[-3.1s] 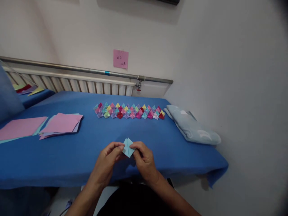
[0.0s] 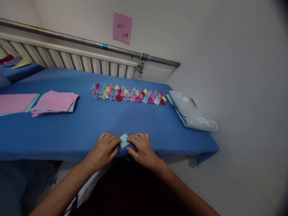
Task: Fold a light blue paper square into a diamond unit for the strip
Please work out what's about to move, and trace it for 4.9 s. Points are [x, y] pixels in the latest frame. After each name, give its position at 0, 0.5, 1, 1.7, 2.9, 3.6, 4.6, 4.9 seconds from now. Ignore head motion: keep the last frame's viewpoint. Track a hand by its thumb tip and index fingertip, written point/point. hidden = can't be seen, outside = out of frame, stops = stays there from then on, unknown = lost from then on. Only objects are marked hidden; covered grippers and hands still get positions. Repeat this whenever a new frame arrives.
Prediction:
left hand: [118, 145]/[123, 142] [121, 142]/[122, 140] [120, 142]/[124, 140] [121, 141]/[127, 140] [124, 135]/[122, 139] [122, 135]/[118, 136] [113, 144]/[121, 140] [126, 138]/[131, 139]
right hand: [127, 148]/[126, 142] [129, 143]/[127, 142] [130, 144]/[126, 143] [128, 144]/[127, 143] [130, 138]/[131, 142] [130, 138]/[132, 141] [131, 139]/[133, 141] [132, 139]/[133, 141]

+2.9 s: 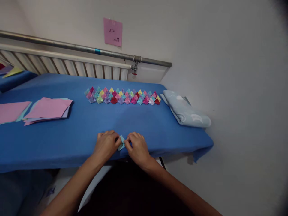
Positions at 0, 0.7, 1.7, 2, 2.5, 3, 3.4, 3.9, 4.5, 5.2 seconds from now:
light blue folded paper: [122, 143] [120, 143] [120, 143] [121, 145] [118, 141] [121, 136] [122, 138] [121, 146] stops
left hand: [119, 137]/[118, 141] [117, 137]/[114, 139] [108, 147]/[116, 143] [121, 140]/[126, 140] [119, 140]/[117, 138] [119, 135]/[117, 134] [116, 137]/[119, 140] [115, 150]/[120, 149] stops
right hand: [126, 139]/[127, 143] [126, 140]/[127, 143] [127, 141]/[128, 143] [128, 141]/[129, 142] [131, 137]/[131, 137] [122, 140]/[121, 141] [127, 139]/[123, 139] [127, 150]/[122, 146] [127, 154]/[123, 147] [126, 153]/[123, 147]

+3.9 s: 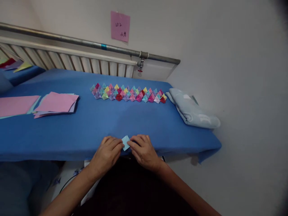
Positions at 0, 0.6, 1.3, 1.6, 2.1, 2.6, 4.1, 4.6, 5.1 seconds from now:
left hand: [120, 147]/[125, 146] [121, 146]/[125, 147] [122, 147]/[125, 148] [120, 146]/[128, 145] [123, 147]/[128, 145] [125, 143]/[128, 139] [125, 137]/[126, 131] stops
right hand: [132, 147]/[126, 143] [132, 151]/[128, 144] [131, 150]/[128, 144] [131, 148]/[129, 145] [131, 147]/[129, 144] [132, 142]/[131, 144] [132, 141]/[133, 143] [132, 141]/[133, 142] [136, 141]/[134, 142]

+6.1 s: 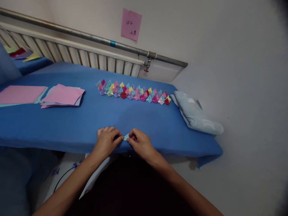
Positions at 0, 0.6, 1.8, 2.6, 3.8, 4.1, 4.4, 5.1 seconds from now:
light blue folded paper: [126, 137] [128, 138] [129, 138] [130, 138] [132, 139] [131, 134] [132, 131] [131, 131]
left hand: [122, 136]/[121, 138] [123, 137]/[121, 138] [121, 149]/[128, 142] [127, 146]/[130, 139] [130, 138]/[129, 138] [126, 135]/[130, 133] [128, 134]/[131, 130] [129, 131]/[129, 127]
right hand: [129, 138]/[129, 138] [128, 138]/[130, 137] [133, 139]/[136, 138] [141, 138]/[142, 136] [139, 141]/[138, 140] [139, 139]/[138, 135] [132, 135]/[133, 131] [135, 132]/[132, 129]

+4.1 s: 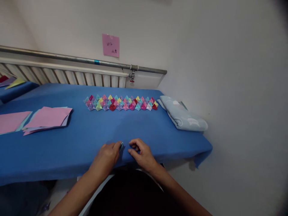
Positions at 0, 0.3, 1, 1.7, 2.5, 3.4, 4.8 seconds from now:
light blue folded paper: [122, 146] [122, 143] [120, 143] [119, 147] [118, 151] [117, 152] [119, 150]
left hand: [117, 148]/[121, 145] [118, 146]/[121, 142] [118, 144]/[119, 140] [118, 148]/[119, 145] [118, 155]/[115, 145] [118, 154]/[116, 164] [112, 148]/[115, 148]
right hand: [130, 150]/[129, 145] [122, 147]/[123, 143] [124, 143]/[121, 141] [124, 148]/[119, 145] [122, 147]/[119, 148] [118, 151]/[119, 157] [119, 147]/[118, 146]

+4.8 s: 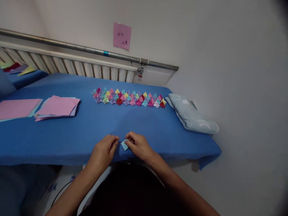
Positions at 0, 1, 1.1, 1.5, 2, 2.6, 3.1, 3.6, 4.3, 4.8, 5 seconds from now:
light blue folded paper: [126, 145] [125, 144] [125, 144] [125, 144] [126, 144] [125, 144] [125, 145] [125, 143] [122, 140] [125, 138] [126, 137]
left hand: [120, 142]/[122, 142] [122, 147]/[125, 145] [122, 147]/[124, 145] [123, 146]/[124, 145] [122, 142]/[122, 144] [122, 140]/[120, 144] [121, 141]/[117, 142] [122, 142]/[118, 141] [120, 142]/[120, 140] [124, 138]/[124, 136] [121, 137]/[124, 138]
right hand: [126, 141]/[124, 141] [128, 146]/[125, 146] [128, 146]/[125, 145] [129, 145]/[126, 146] [129, 142]/[129, 145] [129, 140]/[130, 144] [126, 143]/[130, 142] [128, 143]/[132, 141] [133, 138]/[134, 136] [126, 140]/[129, 146] [129, 140]/[127, 142]

